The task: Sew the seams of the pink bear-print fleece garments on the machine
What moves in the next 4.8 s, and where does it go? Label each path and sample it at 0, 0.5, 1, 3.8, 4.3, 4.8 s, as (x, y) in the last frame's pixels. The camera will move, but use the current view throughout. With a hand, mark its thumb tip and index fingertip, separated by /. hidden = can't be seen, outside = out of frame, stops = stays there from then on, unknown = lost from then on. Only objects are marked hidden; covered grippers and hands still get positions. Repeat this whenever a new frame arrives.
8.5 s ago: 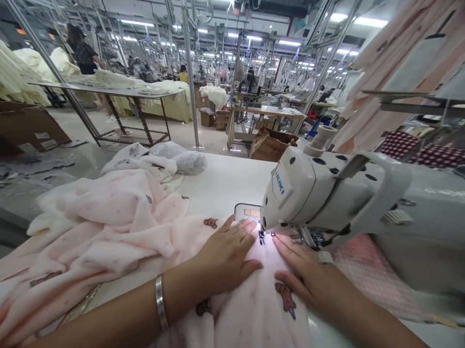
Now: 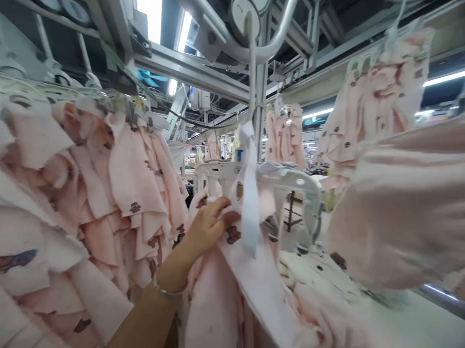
pink bear-print fleece garment: (258, 290) (309, 335) outside outside outside outside

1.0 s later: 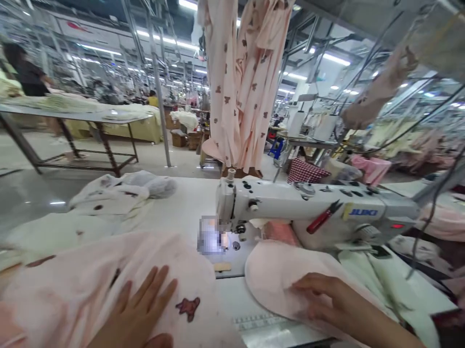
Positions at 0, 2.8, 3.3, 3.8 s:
pink bear-print fleece garment: (124, 280) (121, 277) (142, 289) (148, 289)
rounded pink fleece panel: (298, 280) (274, 255) stops
left hand: (176, 328)/(188, 286) (220, 267)/(222, 245) (243, 324)/(241, 309) (236, 332)/(242, 309)

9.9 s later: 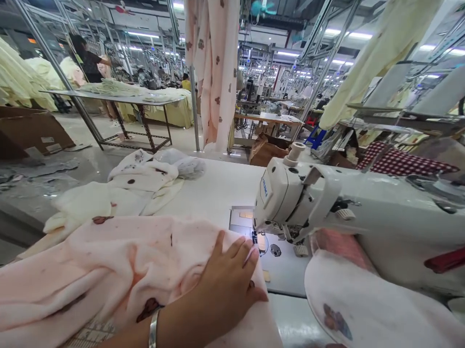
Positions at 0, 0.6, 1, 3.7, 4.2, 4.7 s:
pink bear-print fleece garment: (138, 266) (161, 266) (167, 263) outside outside (138, 306)
left hand: (268, 291)/(260, 254) (257, 280)/(256, 279) (263, 329)/(266, 293) outside outside (240, 245)/(243, 254)

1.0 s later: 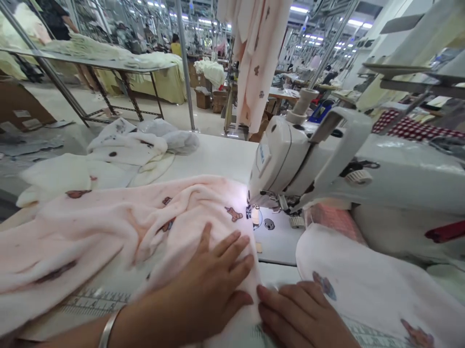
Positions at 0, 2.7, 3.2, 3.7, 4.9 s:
pink bear-print fleece garment: (153, 237) (24, 346) hidden (123, 278) (106, 273)
left hand: (251, 295)/(257, 263) outside outside (231, 219)/(234, 228) (239, 302)/(243, 261)

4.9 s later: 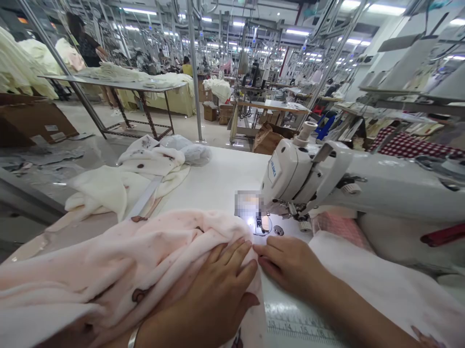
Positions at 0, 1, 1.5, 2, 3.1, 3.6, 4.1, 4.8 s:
pink bear-print fleece garment: (145, 266) (151, 254) (164, 234) (179, 228) (184, 225) (179, 219) (172, 221) (179, 210)
left hand: (256, 297)/(259, 261) (261, 284)/(266, 256) (259, 250)/(259, 248) (262, 236)/(257, 238) (255, 205)/(261, 199) (252, 268)/(252, 258) (249, 267)/(247, 267) (256, 235)/(260, 218)
right hand: (268, 251)/(261, 248) (281, 234)/(277, 238) unknown

